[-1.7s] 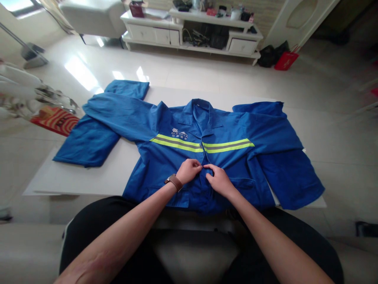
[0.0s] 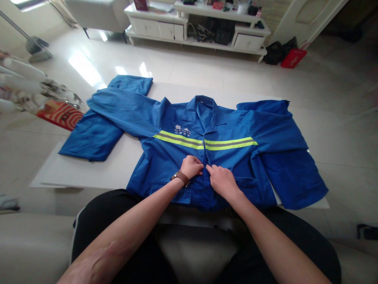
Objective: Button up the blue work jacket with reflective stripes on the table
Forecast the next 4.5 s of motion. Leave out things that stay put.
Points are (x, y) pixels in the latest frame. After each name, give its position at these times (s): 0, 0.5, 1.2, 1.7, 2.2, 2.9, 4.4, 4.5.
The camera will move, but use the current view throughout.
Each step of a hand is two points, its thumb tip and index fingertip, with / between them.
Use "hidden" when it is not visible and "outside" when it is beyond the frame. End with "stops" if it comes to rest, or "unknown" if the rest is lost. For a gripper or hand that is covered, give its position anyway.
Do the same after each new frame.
left hand: (203, 167)/(203, 167) (203, 166)/(203, 167) (199, 152)/(201, 148) (199, 152)/(203, 144) (200, 151)/(205, 144) (197, 153)/(206, 149) (200, 149)/(203, 146) (201, 147)/(203, 146)
right hand: (212, 173)/(207, 168) (212, 173)/(206, 162) (208, 154)/(208, 151) (213, 151)/(207, 147) (214, 150)/(207, 144) (214, 151)/(206, 144) (211, 152)/(203, 146) (211, 152)/(203, 146)

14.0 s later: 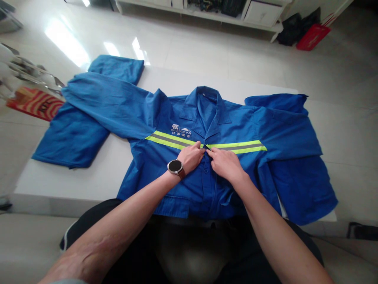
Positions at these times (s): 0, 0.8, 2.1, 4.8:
blue work jacket with reflective stripes: (205, 151) (205, 151) (205, 153) (202, 160)
left hand: (203, 153)/(204, 155) (202, 153)/(204, 153) (203, 153)/(206, 141) (80, 219)/(89, 208)
right hand: (213, 157)/(207, 151) (214, 158)/(207, 149) (223, 151)/(222, 151) (309, 99)/(297, 94)

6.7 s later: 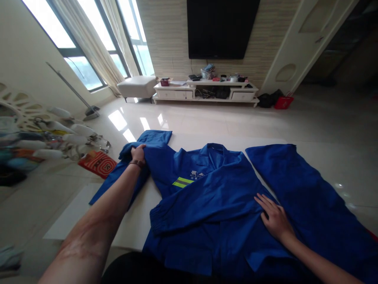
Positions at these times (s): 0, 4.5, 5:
blue work jacket with reflective stripes: (208, 201) (215, 205) (225, 229)
left hand: (150, 139)/(147, 137) (162, 219)/(156, 216) unknown
right hand: (264, 211)/(254, 198) (286, 245)/(286, 228) unknown

